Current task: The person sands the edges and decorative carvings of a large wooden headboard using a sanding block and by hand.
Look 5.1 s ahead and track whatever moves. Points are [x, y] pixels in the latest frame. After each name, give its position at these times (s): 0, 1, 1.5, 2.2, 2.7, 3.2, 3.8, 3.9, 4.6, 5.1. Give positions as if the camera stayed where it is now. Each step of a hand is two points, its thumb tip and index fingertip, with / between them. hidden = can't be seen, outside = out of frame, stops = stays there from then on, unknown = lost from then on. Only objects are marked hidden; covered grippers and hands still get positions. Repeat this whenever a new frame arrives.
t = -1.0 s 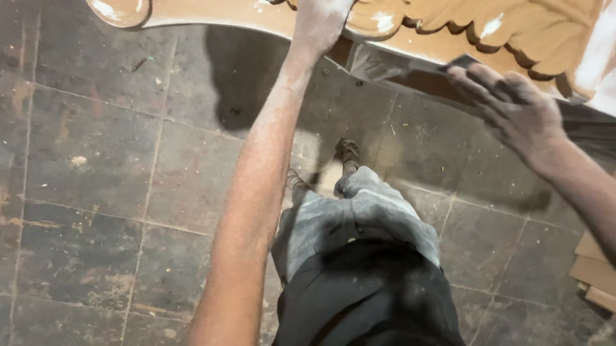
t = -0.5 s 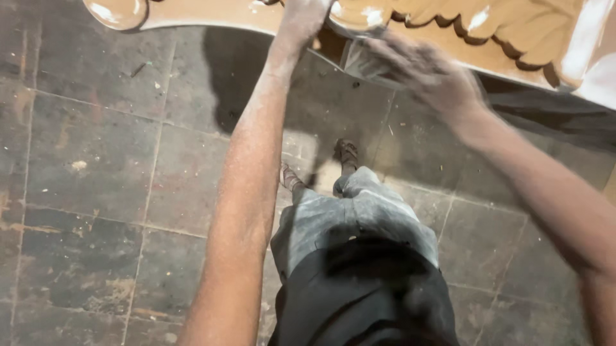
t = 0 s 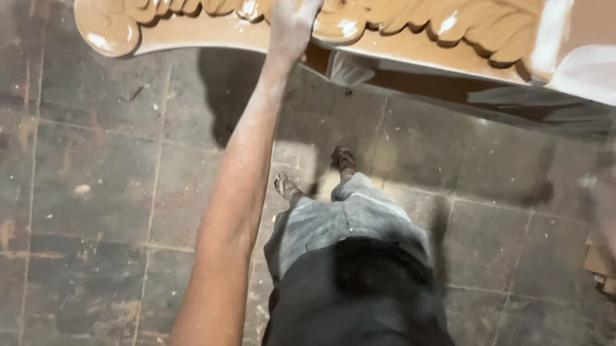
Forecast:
thin dark sanding block: [343, 46] [325, 45] [290, 4] [310, 29] [324, 45] [309, 56] [299, 46] [299, 44] [292, 30] [287, 20]
left hand: outside [348, 42]/[293, 18] [326, 20]/[288, 4] [386, 116]/[371, 73] [375, 64]/[320, 46] [315, 63]/[296, 32] [309, 59]/[287, 15] [301, 43]/outside [291, 29]/outside [289, 23]/outside
right hand: [554, 140]/[544, 100] outside unknown

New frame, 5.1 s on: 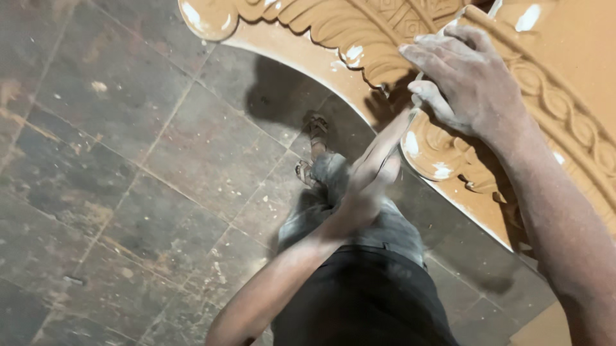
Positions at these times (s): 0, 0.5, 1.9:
thin dark sanding block: [394, 150] [410, 193] hidden
left hand: [394, 157]/[401, 121] [393, 223]/[402, 187] [408, 138]/[411, 114]
right hand: [407, 85]/[409, 50] [424, 68]/[426, 44] [455, 19]/outside

